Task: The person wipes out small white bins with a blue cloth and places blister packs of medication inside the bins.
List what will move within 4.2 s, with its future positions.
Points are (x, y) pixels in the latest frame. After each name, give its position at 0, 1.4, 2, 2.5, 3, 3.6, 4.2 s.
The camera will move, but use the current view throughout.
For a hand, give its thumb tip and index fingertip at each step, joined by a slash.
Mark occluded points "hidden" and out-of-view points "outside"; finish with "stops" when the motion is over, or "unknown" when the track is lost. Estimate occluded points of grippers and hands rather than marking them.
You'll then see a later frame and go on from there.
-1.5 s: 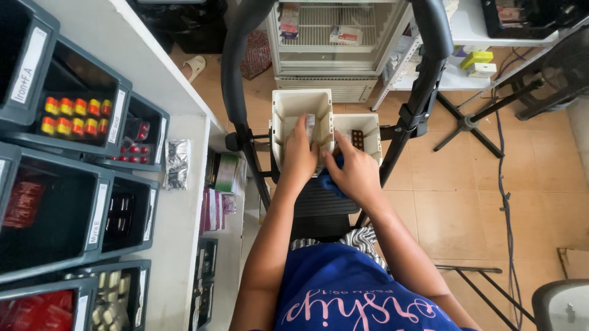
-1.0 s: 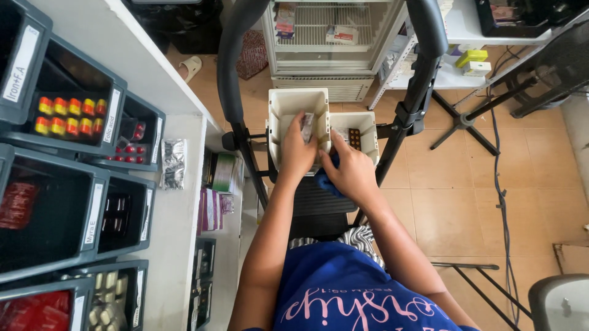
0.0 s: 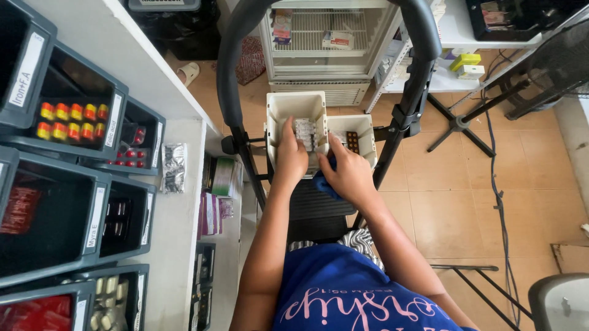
blue cloth: (325, 180) (326, 178) (328, 176) (323, 178) (325, 182) (340, 191) (331, 195)
bunch of white pill blister packs: (305, 134) (308, 126) (305, 127) (302, 131) (292, 139) (318, 157) (302, 166)
left hand: (299, 140)/(291, 113) (315, 128)/(304, 110) (311, 131)/(301, 111) (307, 136)/(293, 113) (290, 134)/(289, 114) (316, 151)/(313, 125) (298, 172)/(306, 135)
right hand: (320, 157)/(328, 132) (320, 155)/(329, 132) (320, 154)/(332, 126) (318, 157)/(321, 133) (327, 150)/(326, 138) (326, 152)/(334, 143) (311, 161)/(311, 146)

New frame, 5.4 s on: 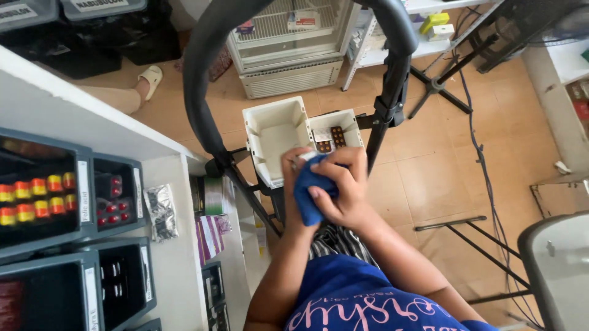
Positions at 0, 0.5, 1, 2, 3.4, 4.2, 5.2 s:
blue cloth: (311, 188) (330, 211) (327, 202) (335, 182) (319, 187) (363, 161) (334, 175)
bunch of white pill blister packs: (306, 159) (301, 170) (301, 167) (303, 178) (287, 152) (301, 140) (292, 159)
left hand: (303, 162)/(310, 152) (281, 163)/(288, 150) (287, 172)/(297, 157) (286, 172)/(293, 156) (275, 143)/(272, 135) (298, 129)/(296, 120) (272, 154)/(271, 138)
right hand: (311, 185)/(322, 164) (328, 218)/(331, 198) (328, 198)/(326, 178) (330, 188)/(338, 165) (317, 192)/(312, 171) (357, 168)/(359, 147) (327, 186)/(327, 164)

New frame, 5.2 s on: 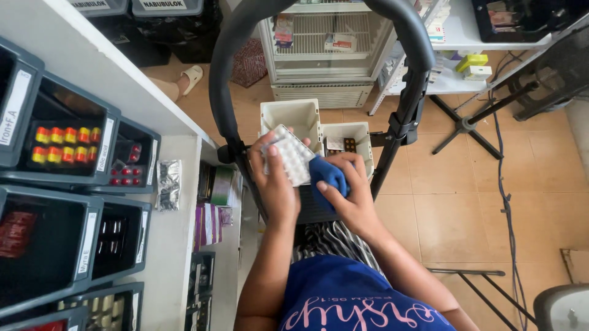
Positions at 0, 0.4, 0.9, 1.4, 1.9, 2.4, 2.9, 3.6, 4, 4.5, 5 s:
blue cloth: (327, 177) (327, 180) (324, 188) (313, 179) (328, 165) (331, 156) (332, 157) (318, 182) (322, 152) (344, 161) (328, 162)
bunch of white pill blister packs: (290, 156) (289, 159) (314, 152) (296, 145) (270, 121) (307, 165) (311, 179) (302, 159) (304, 167) (295, 150) (303, 163)
left hand: (272, 147)/(275, 134) (274, 160)/(271, 142) (303, 156)/(301, 140) (289, 143)/(286, 127) (266, 118)/(259, 105) (309, 154)/(311, 138) (303, 164)/(308, 154) (292, 157)/(303, 148) (302, 152)/(304, 147) (298, 133)/(302, 126) (284, 151)/(303, 131)
right hand: (319, 187)/(322, 165) (314, 187)/(323, 171) (324, 204)/(320, 178) (306, 187)/(305, 168) (322, 165)/(326, 150) (326, 160)/(330, 139) (332, 159)/(330, 136) (315, 187)/(311, 167) (317, 157)/(320, 136) (337, 164)/(344, 143) (325, 162)/(326, 143)

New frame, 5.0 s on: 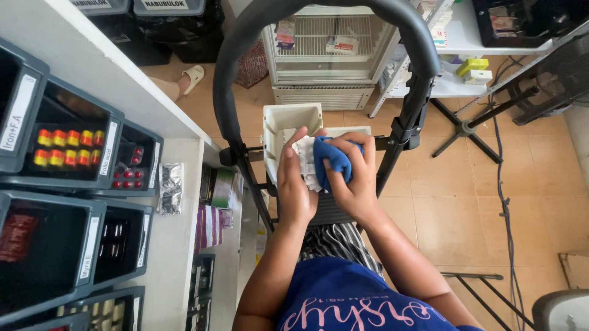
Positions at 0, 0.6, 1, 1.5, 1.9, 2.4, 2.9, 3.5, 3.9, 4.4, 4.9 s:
blue cloth: (332, 161) (318, 178) (322, 167) (339, 165) (328, 184) (321, 195) (344, 164) (349, 159) (332, 163) (356, 152) (357, 178)
bunch of white pill blister packs: (306, 162) (301, 156) (301, 168) (300, 166) (310, 161) (299, 156) (292, 128) (291, 131) (321, 140) (332, 176) (314, 165)
left hand: (288, 150)/(307, 130) (306, 157)/(304, 147) (290, 157)/(302, 151) (297, 157)/(297, 150) (305, 159)/(314, 150) (300, 146)/(300, 138) (298, 115)/(288, 105) (292, 121)/(293, 112) (303, 152)/(322, 145) (329, 168)/(333, 165) (301, 150)/(312, 149)
right hand: (328, 161)/(330, 142) (314, 187)/(316, 162) (319, 176)/(319, 154) (331, 175)/(335, 153) (323, 188)/(324, 170) (319, 192)/(317, 178) (340, 161)/(341, 149) (345, 160)/(348, 145) (324, 170)/(327, 148) (351, 150)/(357, 135) (350, 179)/(351, 159)

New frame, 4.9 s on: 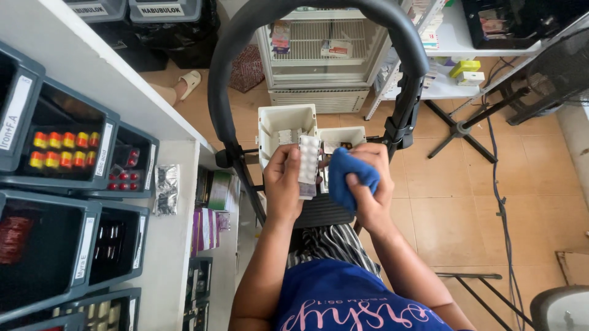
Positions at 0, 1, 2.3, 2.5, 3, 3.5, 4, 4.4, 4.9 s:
blue cloth: (350, 177) (325, 160) (314, 181) (321, 172) (320, 162) (319, 186) (325, 179) (309, 204) (345, 176)
bunch of white pill blister packs: (308, 165) (312, 184) (301, 154) (304, 165) (310, 190) (290, 178) (289, 163) (288, 152) (303, 128)
left hand: (295, 150)/(306, 149) (315, 165)/(323, 142) (273, 149)/(307, 133) (285, 164)/(324, 144) (300, 166)/(306, 143) (256, 161)/(290, 151) (306, 158)/(331, 151) (278, 127)/(293, 137) (304, 129)/(303, 120)
right hand: (343, 178)/(344, 158) (322, 167)/(321, 146) (308, 192)/(308, 168) (315, 177)/(318, 157) (316, 169)/(319, 148) (314, 187)/(317, 168) (323, 174)/(326, 162) (305, 204)/(303, 191) (342, 174)/(342, 165)

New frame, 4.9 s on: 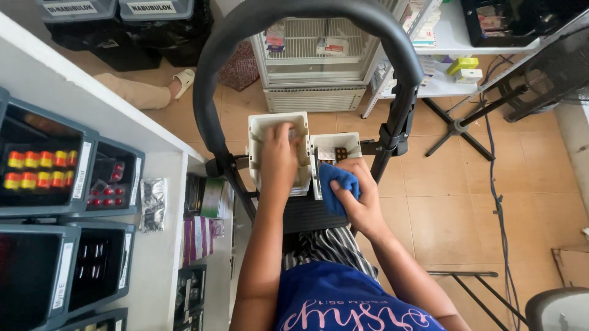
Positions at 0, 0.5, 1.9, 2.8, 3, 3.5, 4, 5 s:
blue cloth: (337, 187) (309, 193) (316, 205) (337, 163) (333, 199) (303, 197) (302, 196) (377, 192)
bunch of white pill blister packs: (294, 136) (294, 161) (302, 182) (311, 198) (306, 185) (298, 162) (274, 170) (283, 151)
left hand: (295, 137)/(293, 128) (258, 149)/(290, 137) (286, 160)/(320, 139) (310, 166)/(321, 170) (302, 165)/(306, 166) (272, 178)/(290, 150) (263, 163)/(264, 151) (352, 167)/(350, 145)
right hand: (333, 185)/(334, 175) (305, 201)/(308, 178) (309, 208)/(312, 189) (329, 163)/(333, 145) (326, 199)/(333, 183) (303, 208)/(296, 183) (303, 208)/(291, 186) (376, 189)/(378, 172)

